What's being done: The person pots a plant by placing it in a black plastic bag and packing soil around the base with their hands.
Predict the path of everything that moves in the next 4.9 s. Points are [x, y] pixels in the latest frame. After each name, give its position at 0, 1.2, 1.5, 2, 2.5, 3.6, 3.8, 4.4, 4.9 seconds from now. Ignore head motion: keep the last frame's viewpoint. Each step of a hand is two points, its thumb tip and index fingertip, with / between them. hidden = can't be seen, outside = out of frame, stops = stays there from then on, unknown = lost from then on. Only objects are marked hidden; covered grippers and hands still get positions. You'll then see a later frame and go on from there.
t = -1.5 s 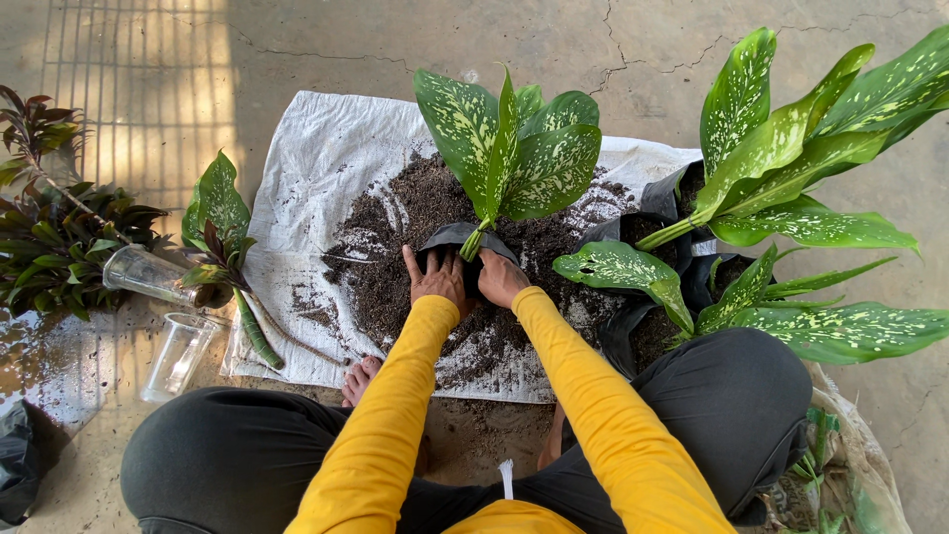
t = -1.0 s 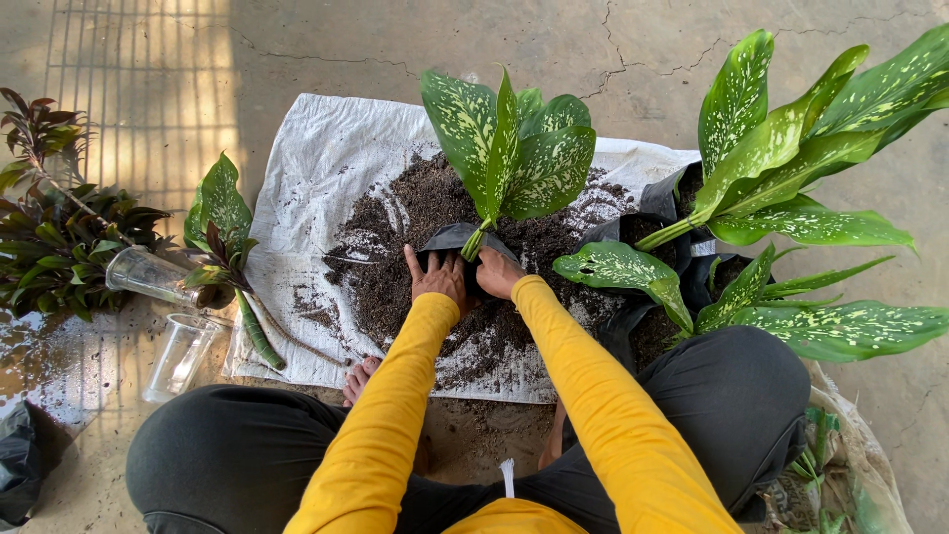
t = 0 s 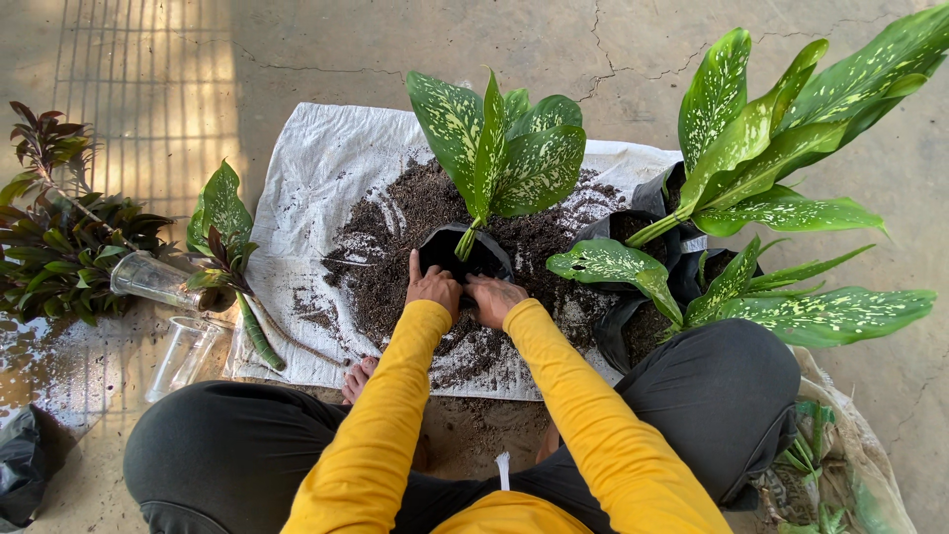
left hand: [454, 305]/[456, 295] [451, 299]/[457, 284] [449, 305]/[457, 290] [459, 304]/[461, 272] [464, 311]/[461, 274] [445, 303]/[381, 282] [451, 310]/[394, 275] [426, 295]/[397, 265] [426, 271]/[415, 254]
right hand: [472, 315]/[468, 300] [476, 303]/[464, 290] [476, 308]/[460, 286] [479, 302]/[469, 272] [475, 305]/[468, 274] [468, 302]/[467, 272] [470, 301]/[467, 274] [495, 272]/[475, 267] [526, 294]/[547, 277]

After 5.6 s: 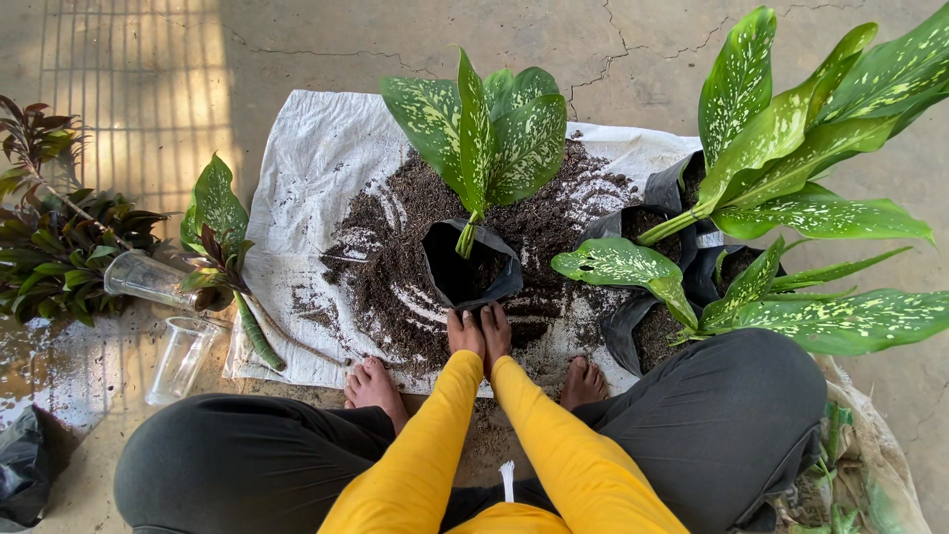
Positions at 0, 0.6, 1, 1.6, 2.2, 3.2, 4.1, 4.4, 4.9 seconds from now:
handful of dark soil: hidden [533, 308] [505, 280] [474, 283] [477, 281] [490, 273] [487, 265] stops
right hand: [479, 303]/[484, 296] [546, 289]/[530, 292] [515, 256]/[500, 260] [472, 261]/[472, 255] [483, 256]/[488, 252] [500, 245]/[506, 240] [500, 255]/[502, 225] [494, 249]/[495, 221] [490, 256]/[484, 232]

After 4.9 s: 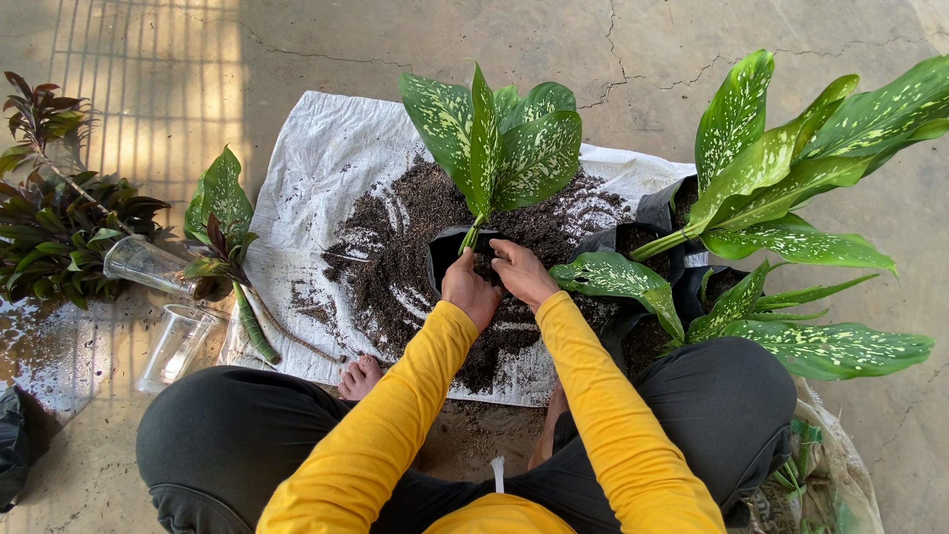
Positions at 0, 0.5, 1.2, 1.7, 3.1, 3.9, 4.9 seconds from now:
left hand: [465, 242]/[472, 251] [467, 249]/[475, 252] [381, 266]/[390, 265] [425, 343]/[419, 353] [449, 324]/[432, 344] [455, 319]/[443, 311] [486, 270]/[491, 266]
right hand: [494, 260]/[490, 237] [497, 262]/[490, 232] [530, 272]/[536, 284] [490, 398]/[494, 402] [473, 339]/[480, 334] [478, 316]/[491, 301] [568, 266]/[555, 263]

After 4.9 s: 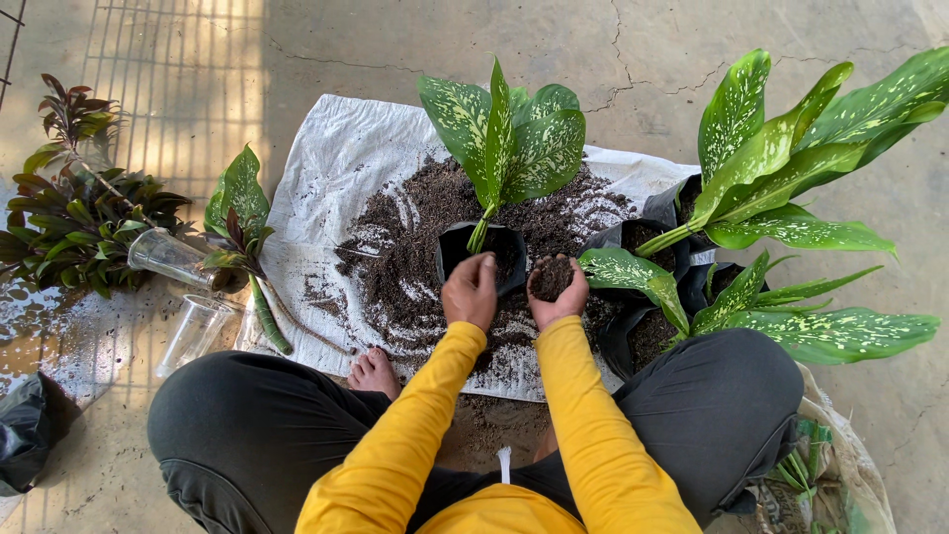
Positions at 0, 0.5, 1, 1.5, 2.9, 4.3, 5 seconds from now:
handful of dark soil: [552, 277] [504, 269] [494, 274] [490, 274] [478, 276] [486, 271] hidden
left hand: [492, 263]/[497, 260] [455, 259]/[450, 259] [447, 263]/[439, 253] [450, 262]/[439, 252] [447, 259]/[444, 249] [454, 263]/[445, 253] [456, 269]/[452, 256]
right hand: [573, 263]/[561, 260] [523, 249]/[505, 246] [512, 255]/[499, 254] [504, 249]/[491, 251] [480, 265]/[476, 255] [490, 274]/[488, 253] [497, 278]/[483, 248]

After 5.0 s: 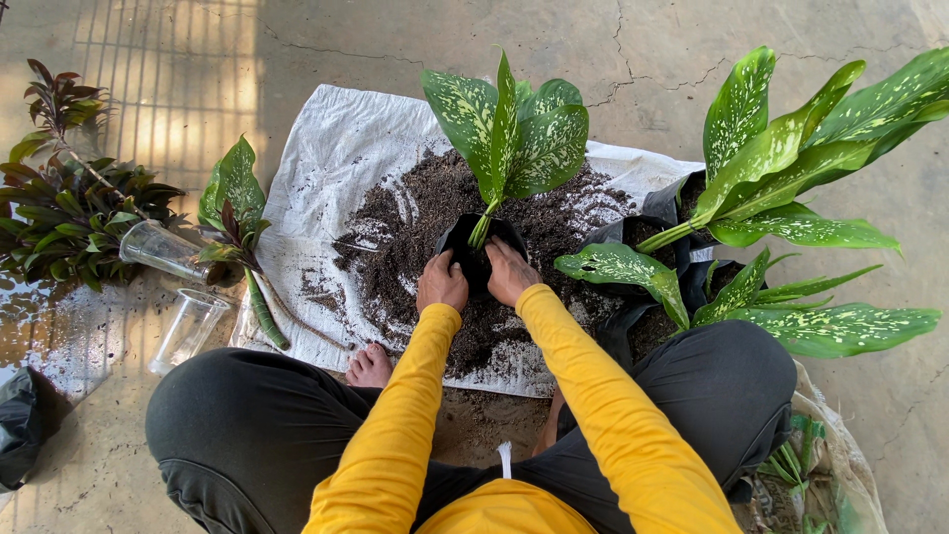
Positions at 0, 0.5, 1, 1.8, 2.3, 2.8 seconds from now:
left hand: [457, 265]/[452, 251] [455, 264]/[450, 249] [454, 261]/[450, 249] [462, 266]/[458, 249] [474, 274]/[467, 255] [473, 276]/[467, 258]
right hand: [498, 273]/[483, 243] [488, 279]/[486, 255] [478, 289]/[459, 268] [489, 290]/[479, 284] [495, 271]/[482, 245] [493, 272]/[481, 243]

